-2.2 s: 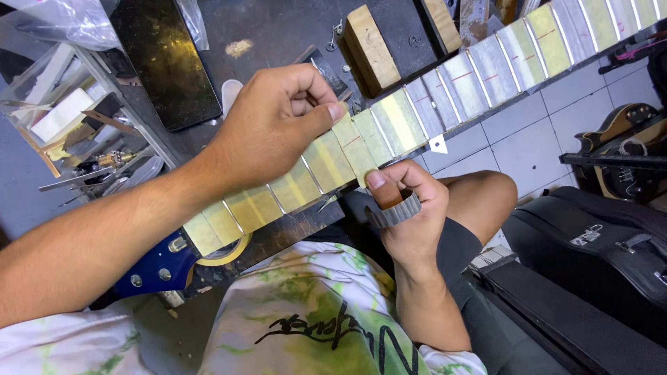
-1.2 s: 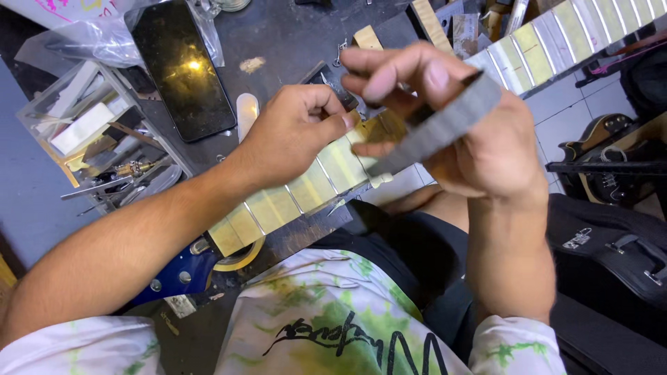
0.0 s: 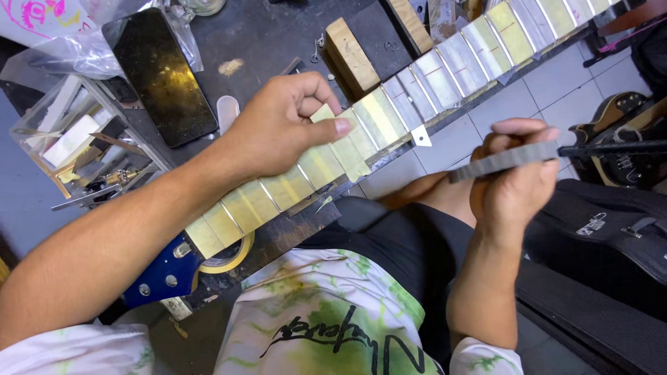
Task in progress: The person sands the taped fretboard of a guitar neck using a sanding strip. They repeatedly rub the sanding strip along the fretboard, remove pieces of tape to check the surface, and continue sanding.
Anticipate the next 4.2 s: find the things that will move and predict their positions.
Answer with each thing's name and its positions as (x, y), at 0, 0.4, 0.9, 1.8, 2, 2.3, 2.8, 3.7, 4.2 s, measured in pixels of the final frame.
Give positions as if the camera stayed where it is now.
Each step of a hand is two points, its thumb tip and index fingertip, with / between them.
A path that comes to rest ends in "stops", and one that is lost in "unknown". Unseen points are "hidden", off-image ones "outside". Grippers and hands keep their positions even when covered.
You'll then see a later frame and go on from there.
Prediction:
gray sanding strip: (505, 160) (459, 160) (427, 163) (386, 198) (373, 198) (351, 201) (381, 243) (402, 247) (399, 247)
left hand: (350, 127)/(335, 121) (340, 100)/(325, 122) (322, 98)/(308, 131) (323, 110)/(297, 132) (322, 109)/(297, 132) (323, 109)/(295, 130) (324, 109)/(294, 131) (333, 174)/(350, 145) (340, 174)/(346, 143)
right hand: (561, 138)/(506, 130) (481, 123)/(455, 116) (421, 144)/(438, 124) (376, 167)/(368, 143) (371, 169)/(358, 142) (353, 185)/(342, 145) (382, 227)/(371, 187) (405, 214)/(389, 189) (406, 214)/(388, 187)

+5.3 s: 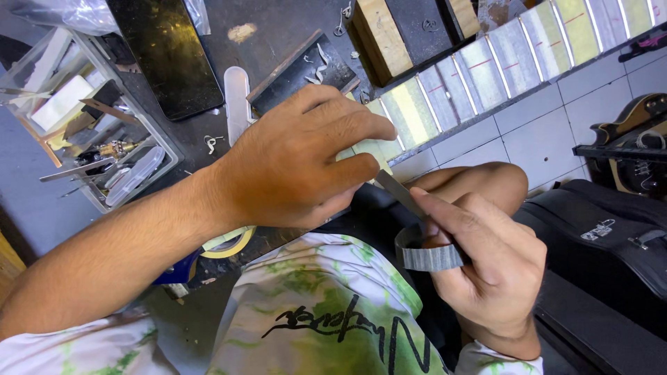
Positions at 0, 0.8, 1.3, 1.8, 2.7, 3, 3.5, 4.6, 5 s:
gray sanding strip: (429, 256) (439, 277) (445, 277) (474, 197) (486, 221) (492, 251) (464, 270) (425, 298) (423, 256)
left hand: (363, 165)/(358, 169) (369, 153)/(367, 160) (373, 153)/(368, 156) outside/(258, 6) (387, 159)/(339, 105) (298, 70)/(338, 45) (302, 63)/(285, 62) (302, 92)/(291, 80) (333, 135)/(365, 125)
right hand: (438, 223)/(417, 196) (444, 239)/(409, 224) (447, 234)/(415, 225) (463, 176)/(459, 157) (517, 199)/(474, 190) (556, 235)/(477, 192) (520, 250)/(441, 202) (432, 242)/(429, 220) (399, 243)/(409, 203)

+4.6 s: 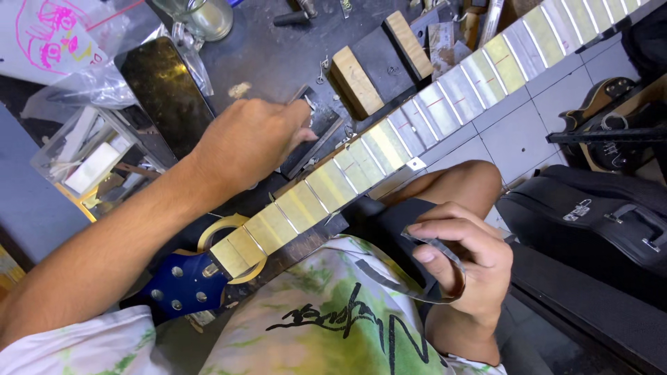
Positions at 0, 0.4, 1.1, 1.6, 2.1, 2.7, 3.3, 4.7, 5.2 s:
gray sanding strip: (417, 293) (411, 260) (390, 251) (392, 229) (369, 233) (327, 202) (329, 203) (435, 241) (389, 216)
left hand: (298, 136)/(288, 129) (330, 174)/(353, 163) (336, 244)/(338, 228) (311, 208)/(311, 182) (315, 205)/(312, 178) (313, 213)/(306, 177) (310, 207)/(300, 166) (322, 208)/(304, 168) (319, 211)/(303, 168)
right hand: (416, 249)/(413, 231) (392, 253)/(396, 220) (364, 241)/(362, 231) (361, 188)/(367, 193) (353, 186)/(361, 188) (335, 182)/(343, 188) (335, 179)/(345, 181) (384, 207)/(393, 200) (364, 183)/(369, 185)

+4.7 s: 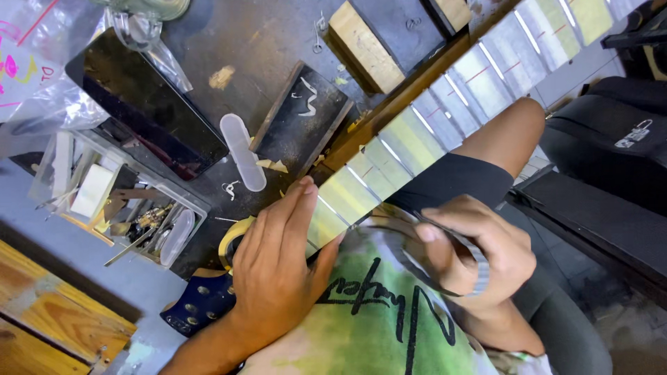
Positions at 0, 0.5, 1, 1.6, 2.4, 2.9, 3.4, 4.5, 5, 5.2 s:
gray sanding strip: (477, 266) (420, 241) (363, 219) (368, 221) (344, 202) (380, 241) (370, 230) (381, 238) (413, 265) (386, 257)
right hand: (412, 223)/(423, 213) (386, 202)/(392, 203) (353, 196)/(374, 185) (350, 198)/(371, 182) (345, 189)/(365, 175) (366, 213)/(385, 196) (363, 209)/(380, 192) (365, 222)/(382, 198) (387, 227)/(402, 224) (372, 225)/(387, 218)

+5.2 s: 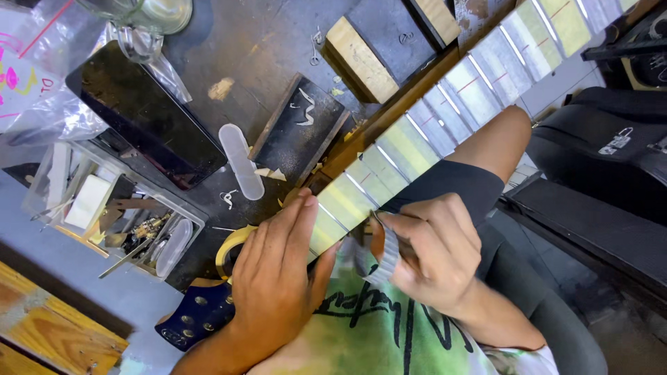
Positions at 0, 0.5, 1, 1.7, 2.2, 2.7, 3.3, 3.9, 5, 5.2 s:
gray sanding strip: (385, 260) (367, 236) (332, 210) (371, 236) (395, 259) (372, 257) (357, 243) (325, 216) (332, 213) (360, 245)
left hand: (337, 244)/(313, 199) (336, 246)/(312, 201) (329, 250)/(310, 200) (336, 247)/(312, 201) (335, 246)/(312, 201) (335, 245)/(313, 200) (327, 253)/(310, 201) (327, 260)/(309, 201) (330, 253)/(312, 202) (332, 250)/(312, 203)
right hand: (371, 229)/(385, 223) (359, 206)/(373, 198) (347, 192)/(358, 186) (357, 205)/(373, 207) (375, 237)/(388, 220) (366, 229)/(382, 219) (359, 226)/(379, 213) (333, 209)/(355, 191) (337, 195)/(356, 193) (354, 212)/(380, 210)

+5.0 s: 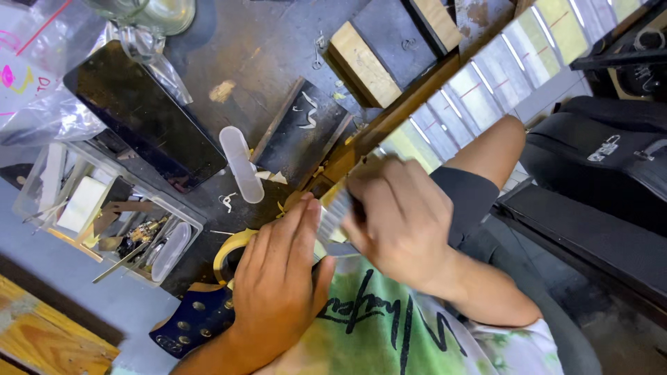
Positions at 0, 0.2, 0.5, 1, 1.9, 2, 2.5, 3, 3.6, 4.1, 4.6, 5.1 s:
gray sanding strip: (335, 215) (364, 247) (347, 231) (360, 240) (330, 214) (346, 230) (379, 259) (395, 257) (378, 248) (388, 252) (361, 232) (350, 225)
right hand: (340, 197)/(359, 195) (357, 214)/(383, 212) (344, 200)/(368, 200) (352, 204)/(376, 211) (340, 183)/(360, 193) (344, 193)/(365, 201) (376, 224)/(398, 229) (390, 227)/(397, 217) (370, 222)/(386, 212) (374, 224)/(389, 215) (356, 207)/(372, 199) (351, 200)/(367, 195)

